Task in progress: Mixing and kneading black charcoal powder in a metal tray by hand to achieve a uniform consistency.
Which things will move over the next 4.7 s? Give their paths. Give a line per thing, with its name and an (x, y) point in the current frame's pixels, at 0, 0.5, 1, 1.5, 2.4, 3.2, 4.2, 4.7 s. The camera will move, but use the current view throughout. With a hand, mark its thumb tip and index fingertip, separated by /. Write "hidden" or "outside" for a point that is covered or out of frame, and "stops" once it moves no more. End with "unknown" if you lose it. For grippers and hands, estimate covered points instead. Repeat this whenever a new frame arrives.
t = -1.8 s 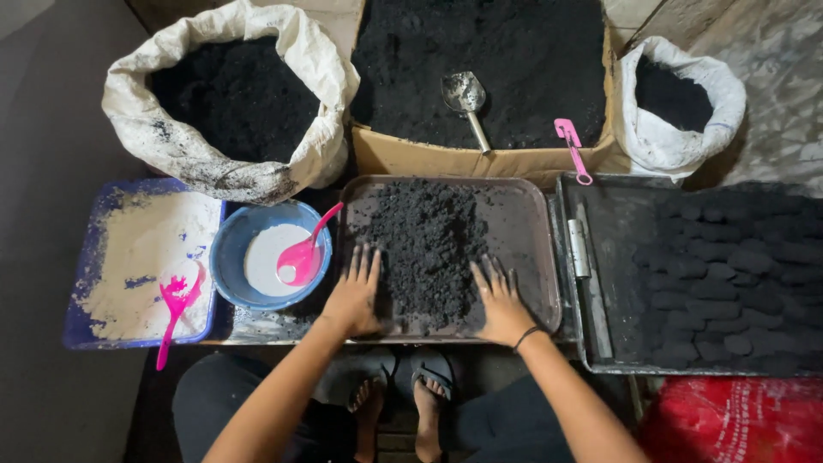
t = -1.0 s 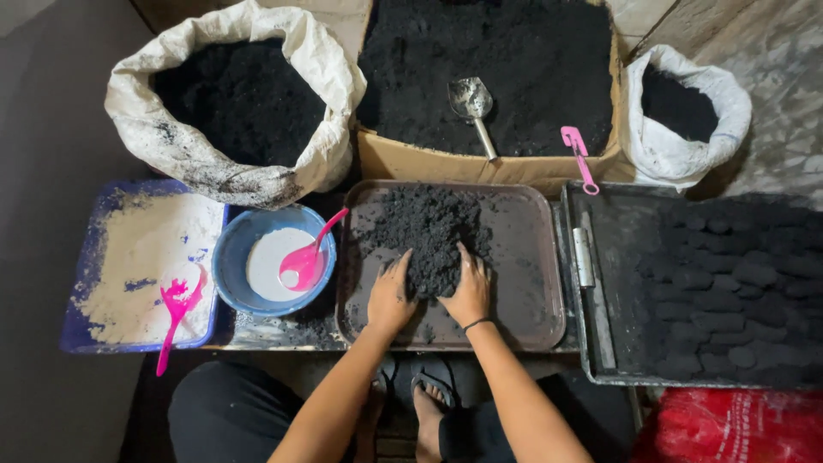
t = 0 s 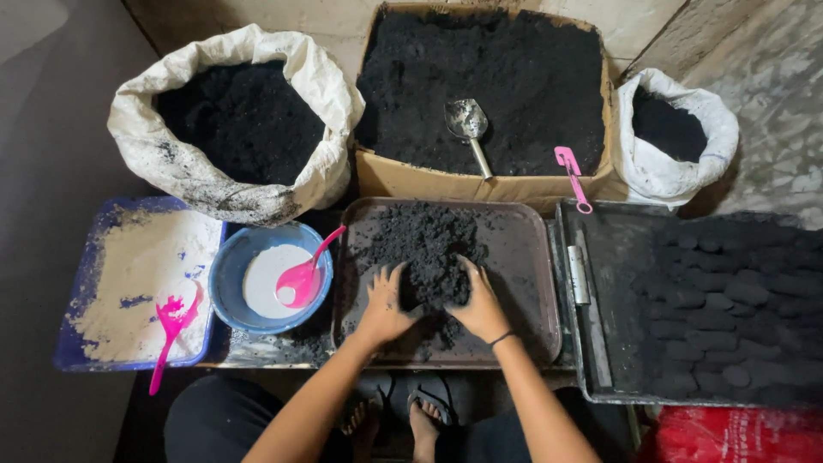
pile of damp black charcoal mixture: (428, 257) (431, 264) (432, 266) (429, 272) (437, 279) (436, 274) (423, 283) (430, 276)
left hand: (425, 312)/(406, 261) (409, 252)/(373, 224) (426, 231)/(406, 213) (419, 235)/(401, 226) (402, 212)/(395, 203) (419, 210)/(421, 214) (390, 356)/(378, 274) (401, 286)/(385, 250)
right hand: (446, 306)/(459, 258) (467, 235)/(489, 220) (426, 221)/(438, 203) (423, 234)/(425, 225) (502, 228)/(511, 223) (429, 210)/(433, 212) (450, 328)/(469, 270) (442, 321)/(463, 267)

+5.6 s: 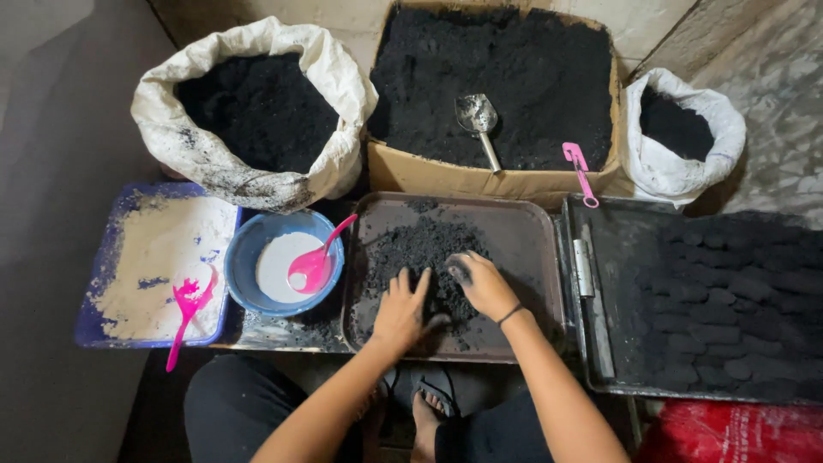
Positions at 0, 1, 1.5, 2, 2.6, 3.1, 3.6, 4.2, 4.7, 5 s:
left hand: (441, 318)/(425, 270) (407, 270)/(404, 251) (408, 265)/(405, 241) (411, 265)/(412, 245) (433, 278)/(437, 245) (382, 362)/(393, 278) (408, 325)/(397, 262) (392, 340)/(380, 269) (382, 340)/(376, 262) (401, 336)/(389, 255)
right hand: (453, 272)/(449, 260) (461, 265)/(452, 248) (465, 263)/(457, 243) (463, 264)/(457, 241) (459, 265)/(454, 258) (485, 318)/(498, 253) (448, 319)/(482, 269) (462, 343)/(480, 277) (485, 338)/(504, 264) (460, 328)/(475, 258)

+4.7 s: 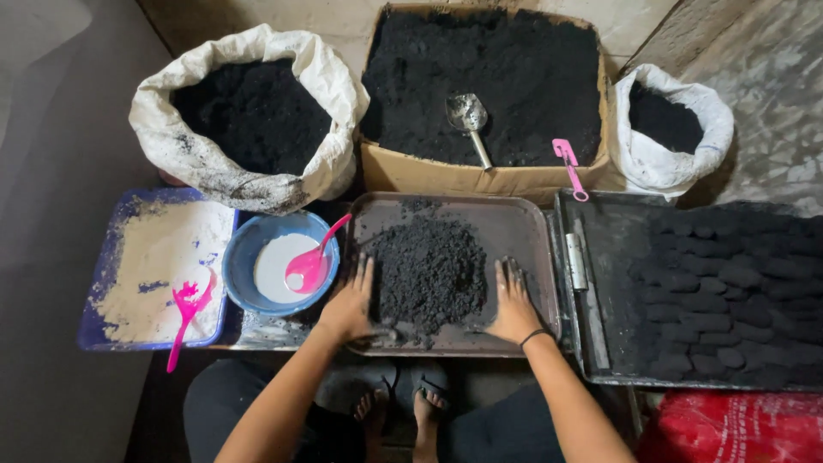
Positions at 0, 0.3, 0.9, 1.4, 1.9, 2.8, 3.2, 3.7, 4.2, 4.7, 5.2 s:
pile of damp black charcoal mixture: (428, 270) (425, 266) (431, 263) (432, 260) (431, 263) (429, 255) (428, 258) (428, 253) stops
left hand: (378, 335)/(371, 259) (397, 330)/(383, 251) (416, 334)/(399, 252) (436, 316)/(426, 248) (395, 322)/(403, 251) (429, 303)/(409, 245) (418, 299)/(409, 255) (398, 307)/(403, 249) (437, 294)/(403, 241) (422, 282)/(408, 245) (438, 291)/(394, 231)
right hand: (480, 331)/(496, 258) (456, 322)/(468, 252) (445, 313)/(470, 250) (430, 296)/(442, 251) (452, 329)/(456, 265) (435, 304)/(442, 247) (429, 301)/(444, 259) (443, 300)/(450, 243) (415, 270)/(417, 248) (415, 279)/(421, 263) (429, 273)/(470, 236)

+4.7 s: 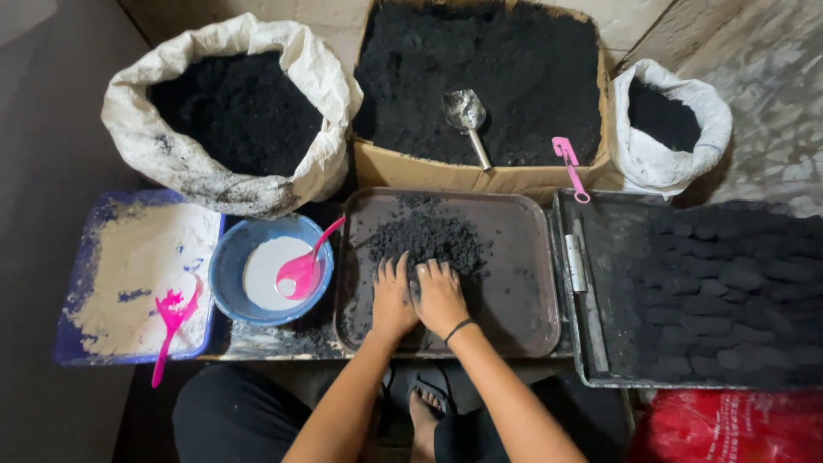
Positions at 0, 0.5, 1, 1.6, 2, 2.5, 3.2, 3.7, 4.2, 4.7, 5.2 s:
pile of damp black charcoal mixture: (427, 253) (430, 259) (428, 257) (424, 256) (425, 255) (427, 259) (429, 268) stops
left hand: (420, 290)/(406, 251) (438, 302)/(391, 238) (436, 291)/(397, 248) (418, 291)/(398, 256) (415, 288)/(406, 258) (422, 295)/(396, 253) (399, 324)/(389, 256) (407, 311)/(394, 267) (404, 315)/(396, 269) (405, 312)/(399, 277) (405, 302)/(405, 275)
right hand: (412, 286)/(419, 270) (427, 281)/(470, 243) (418, 278)/(454, 245) (430, 269)/(446, 256) (441, 286)/(453, 261) (442, 274)/(457, 246) (446, 325)/(471, 259) (443, 312)/(460, 263) (440, 309)/(458, 254) (442, 308)/(442, 269) (445, 297)/(449, 266)

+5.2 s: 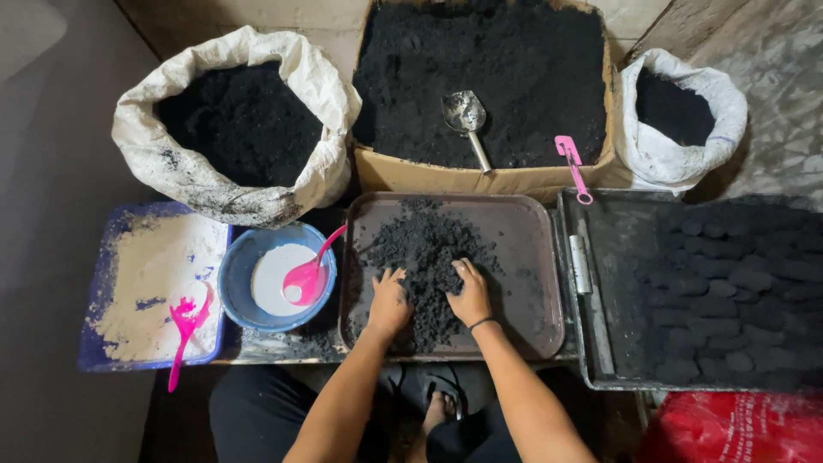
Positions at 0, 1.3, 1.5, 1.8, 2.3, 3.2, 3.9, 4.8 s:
left hand: (409, 301)/(408, 274) (392, 288)/(395, 284) (399, 305)/(387, 267) (412, 265)/(397, 244) (395, 261)/(388, 251) (416, 248)/(402, 255) (424, 256)/(411, 260) (418, 255)/(403, 253)
right hand: (449, 295)/(452, 264) (454, 273)/(463, 262) (456, 280)/(459, 259) (450, 275)/(450, 249) (459, 267)/(465, 254) (459, 268)/(464, 250) (454, 267)/(462, 248) (449, 272)/(454, 248)

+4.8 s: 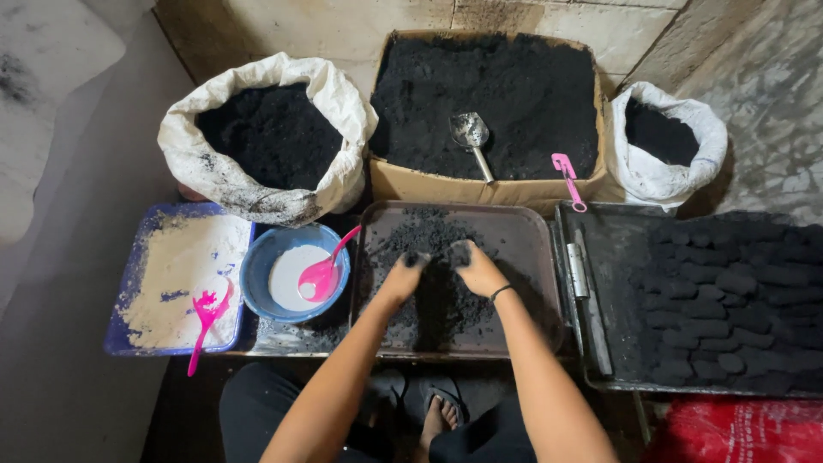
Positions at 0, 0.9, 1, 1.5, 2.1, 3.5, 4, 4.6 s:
left hand: (426, 257)/(411, 258) (414, 248)/(399, 247) (411, 249)/(397, 248) (418, 255)/(403, 250) (425, 252)/(410, 247) (435, 250)/(427, 242) (437, 262)/(438, 234) (381, 315)/(390, 285)
right hand: (455, 270)/(459, 250) (462, 257)/(465, 247) (463, 259)/(465, 250) (463, 266)/(470, 244) (466, 252)/(466, 244) (467, 264)/(475, 268) (471, 289)/(479, 282) (431, 343)/(407, 345)

